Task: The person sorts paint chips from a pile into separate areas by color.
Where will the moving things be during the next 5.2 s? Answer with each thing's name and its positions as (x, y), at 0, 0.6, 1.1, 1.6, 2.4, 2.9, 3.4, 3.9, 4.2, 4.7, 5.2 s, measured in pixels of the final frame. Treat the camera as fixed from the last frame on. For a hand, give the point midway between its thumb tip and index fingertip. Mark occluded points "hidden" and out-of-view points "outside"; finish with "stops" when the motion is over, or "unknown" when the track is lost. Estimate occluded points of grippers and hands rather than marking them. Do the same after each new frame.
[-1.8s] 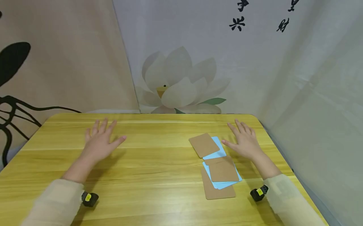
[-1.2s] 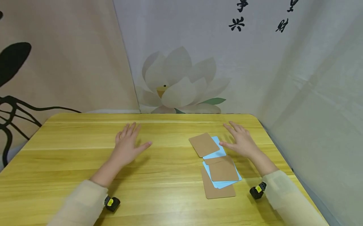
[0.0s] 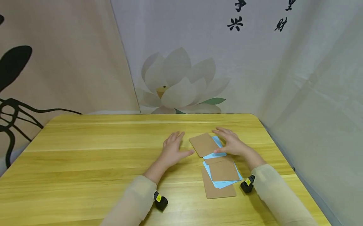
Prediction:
brown square paint chip: (204, 145) (204, 145) (204, 145) (204, 145) (204, 146) (203, 146) (196, 147) (189, 149) (181, 151) (167, 152) (159, 151)
left hand: (185, 141) (194, 145) (195, 148) unknown
right hand: (210, 141) (207, 142) (204, 143) (204, 144) (203, 145) (203, 145) (198, 147) (190, 149) (182, 151) (169, 152) (161, 151)

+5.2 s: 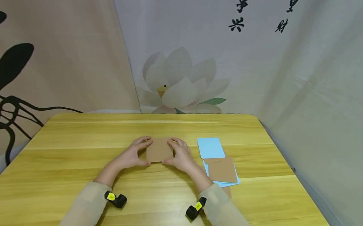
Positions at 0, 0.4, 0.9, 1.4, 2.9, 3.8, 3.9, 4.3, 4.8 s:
left hand: (148, 151) (149, 151) (149, 151) (151, 150) (191, 151) (201, 148) stops
right hand: (161, 150) (162, 151) (162, 151) (163, 152) (204, 151) (212, 148) stops

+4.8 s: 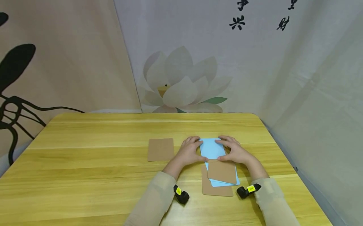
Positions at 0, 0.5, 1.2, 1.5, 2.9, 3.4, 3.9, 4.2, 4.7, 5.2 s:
light blue square paint chip: (212, 149) (212, 149) (214, 152) (208, 155) (172, 175) (159, 181) stops
right hand: (213, 149) (212, 150) (214, 153) (208, 156) (173, 176) (161, 182) (161, 183) (161, 183) (168, 178) (187, 171)

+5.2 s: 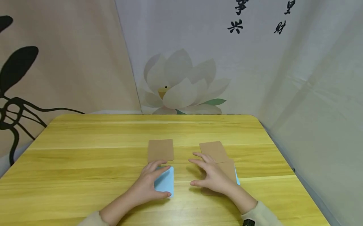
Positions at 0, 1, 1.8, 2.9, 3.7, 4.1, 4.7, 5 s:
left hand: (168, 180) (198, 166) (206, 155) stops
right hand: (186, 171) (211, 156) unknown

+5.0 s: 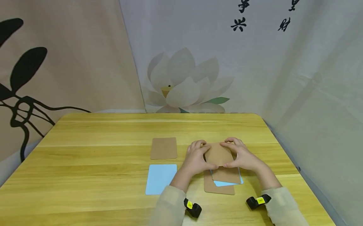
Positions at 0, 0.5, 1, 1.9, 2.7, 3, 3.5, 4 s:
brown square paint chip: (218, 154) (209, 153) (196, 152) (169, 148) (165, 149) stops
left hand: (211, 155) (202, 154) (189, 153) (162, 149) (158, 149) (158, 150) (158, 149) (165, 151)
right hand: (217, 154) (210, 154) (196, 153) (169, 148) (166, 148) (165, 149) (166, 147) (175, 150)

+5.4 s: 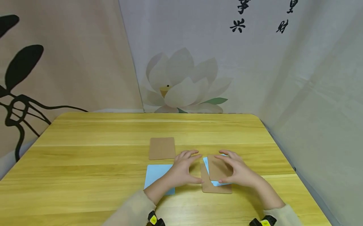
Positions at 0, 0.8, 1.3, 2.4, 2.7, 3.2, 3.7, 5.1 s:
brown square paint chip: (221, 169) (222, 169) (222, 169) (214, 166) (204, 163) (185, 158) (172, 152) (162, 148)
left hand: (200, 168) (213, 169) (212, 170) (203, 168) (193, 165) (175, 160) (162, 154) (152, 150)
right hand: (212, 168) (223, 169) (223, 170) (215, 167) (206, 164) (187, 159) (174, 153) (163, 149)

